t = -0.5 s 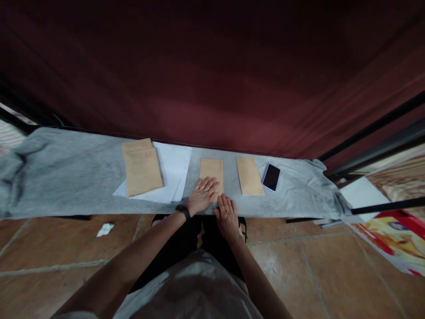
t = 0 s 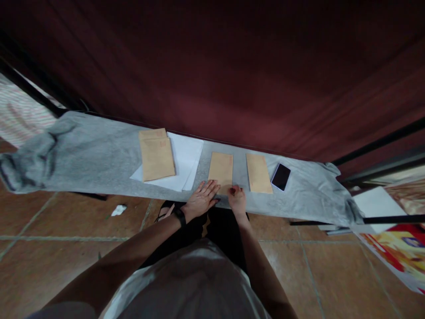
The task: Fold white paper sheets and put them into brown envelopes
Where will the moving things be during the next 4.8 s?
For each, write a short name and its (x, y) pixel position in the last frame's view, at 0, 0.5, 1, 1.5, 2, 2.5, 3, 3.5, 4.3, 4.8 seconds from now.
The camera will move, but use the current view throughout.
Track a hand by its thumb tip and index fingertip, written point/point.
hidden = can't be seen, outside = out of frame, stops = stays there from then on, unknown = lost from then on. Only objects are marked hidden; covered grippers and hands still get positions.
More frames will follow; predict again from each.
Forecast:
brown envelope: (220, 173) (221, 172) (255, 168) (257, 172) stops
white paper sheet: (182, 162) (182, 162) (182, 162) (182, 162) (182, 162) (180, 161) (179, 159) (176, 156) (221, 177) (220, 178)
left hand: (216, 201)/(220, 188) (216, 200)/(220, 186) (216, 199)/(219, 185) (217, 199)/(218, 185) (199, 190)/(198, 176) (176, 185)/(178, 180) (171, 178)/(165, 185) (170, 172)/(161, 182) (219, 199)/(221, 187) (220, 177)/(222, 166)
right hand: (231, 190)/(230, 188) (232, 187)/(234, 185) (267, 182)/(267, 180) (272, 187)/(271, 185) (267, 188)/(268, 184) (225, 191)/(222, 185) (215, 183)/(212, 181) (200, 176)/(195, 177) (237, 191)/(237, 189) (219, 170)/(219, 164)

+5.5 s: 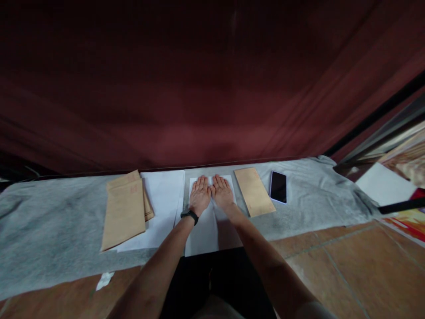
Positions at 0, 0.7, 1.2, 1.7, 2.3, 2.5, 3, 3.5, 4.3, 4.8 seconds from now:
white paper sheet: (212, 213) (214, 210) (213, 213) (215, 215) (216, 230) (216, 227) (216, 217) (213, 211) stops
left hand: (208, 188)/(207, 178) (217, 226)/(215, 210) (205, 245)/(200, 226) (202, 250)/(210, 232) (186, 275)/(204, 260) (183, 260)/(199, 249) (193, 224)/(189, 233) (190, 215)/(190, 212) (219, 212)/(215, 199) (208, 211)/(200, 199)
right hand: (212, 187)/(214, 178) (212, 227)/(213, 210) (242, 234)/(242, 218) (229, 248)/(228, 230) (250, 256)/(240, 252) (247, 253)/(243, 254) (242, 212)/(240, 215) (235, 202)/(234, 200) (213, 218)/(210, 203) (224, 209)/(227, 197)

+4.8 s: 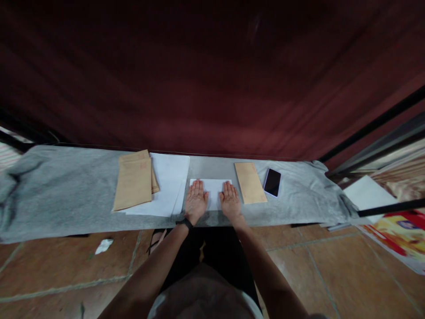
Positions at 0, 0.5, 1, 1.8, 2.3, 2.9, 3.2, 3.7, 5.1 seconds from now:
left hand: (207, 193)/(202, 183) (204, 194)/(201, 184) (205, 194)/(201, 183) (223, 205)/(221, 193) (207, 207)/(203, 193) (206, 207)/(202, 194) (208, 202)/(206, 190) (207, 192)/(205, 181) (204, 207)/(201, 203)
right hand: (222, 194)/(225, 184) (207, 192)/(208, 182) (221, 192)/(226, 182) (221, 209)/(219, 196) (223, 210)/(226, 197) (211, 195)/(212, 185) (214, 194)/(215, 184) (215, 194)/(219, 183) (211, 216)/(210, 201)

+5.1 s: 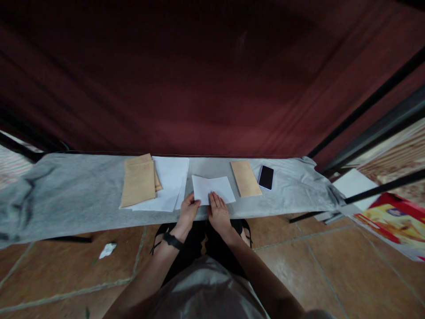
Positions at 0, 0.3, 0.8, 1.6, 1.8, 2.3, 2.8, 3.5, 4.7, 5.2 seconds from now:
white paper sheet: (213, 190) (216, 172) (214, 191) stops
left hand: (203, 199)/(200, 196) (197, 190)/(198, 188) (198, 196)/(193, 182) (210, 195)/(211, 184) (209, 193)/(208, 183) (204, 194)/(200, 184) (215, 213)/(215, 199) (206, 216)/(199, 200) (206, 190)/(203, 180) (206, 197)/(203, 186)
right hand: (210, 209)/(209, 195) (223, 186)/(219, 182) (225, 201)/(218, 206) (211, 190)/(210, 182) (213, 190)/(213, 181) (221, 194)/(225, 184) (213, 203)/(213, 192) (227, 209)/(232, 197) (216, 188)/(220, 179) (220, 195)/(224, 185)

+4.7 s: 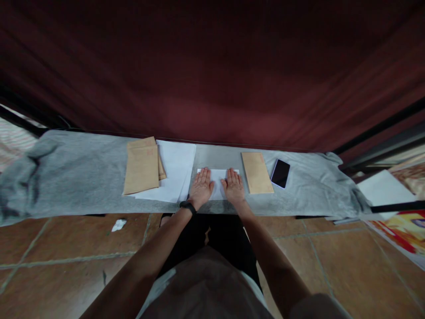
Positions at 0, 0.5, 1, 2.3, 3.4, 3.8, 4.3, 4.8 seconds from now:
left hand: (212, 183)/(209, 171) (212, 190)/(209, 178) (216, 204)/(214, 189) (212, 205)/(209, 188) (215, 192)/(216, 192) (222, 206)/(224, 207) (217, 204)/(219, 192) (222, 187)/(221, 177)
right hand: (223, 181)/(228, 171) (228, 190)/(232, 179) (225, 203)/(230, 190) unknown

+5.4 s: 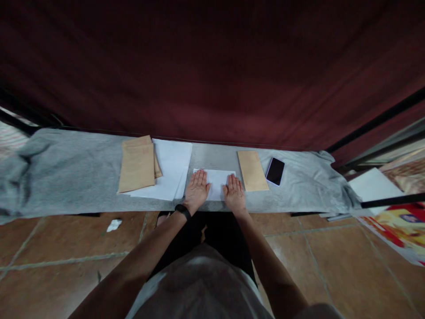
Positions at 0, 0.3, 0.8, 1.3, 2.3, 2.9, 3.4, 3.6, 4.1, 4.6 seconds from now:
left hand: (210, 185)/(208, 173) (216, 206)/(221, 194) (215, 211)/(217, 196) (207, 210)/(204, 193) (218, 201)/(218, 187) (209, 208)/(211, 195) (207, 210)/(207, 195) unknown
right hand: (225, 187)/(229, 176) (227, 191)/(231, 180) (219, 202)/(223, 189) (228, 207)/(233, 193) (227, 206)/(234, 193) (214, 204)/(216, 192) (226, 209)/(231, 195) (226, 209)/(231, 196) (226, 205)/(228, 193) (218, 199)/(219, 188)

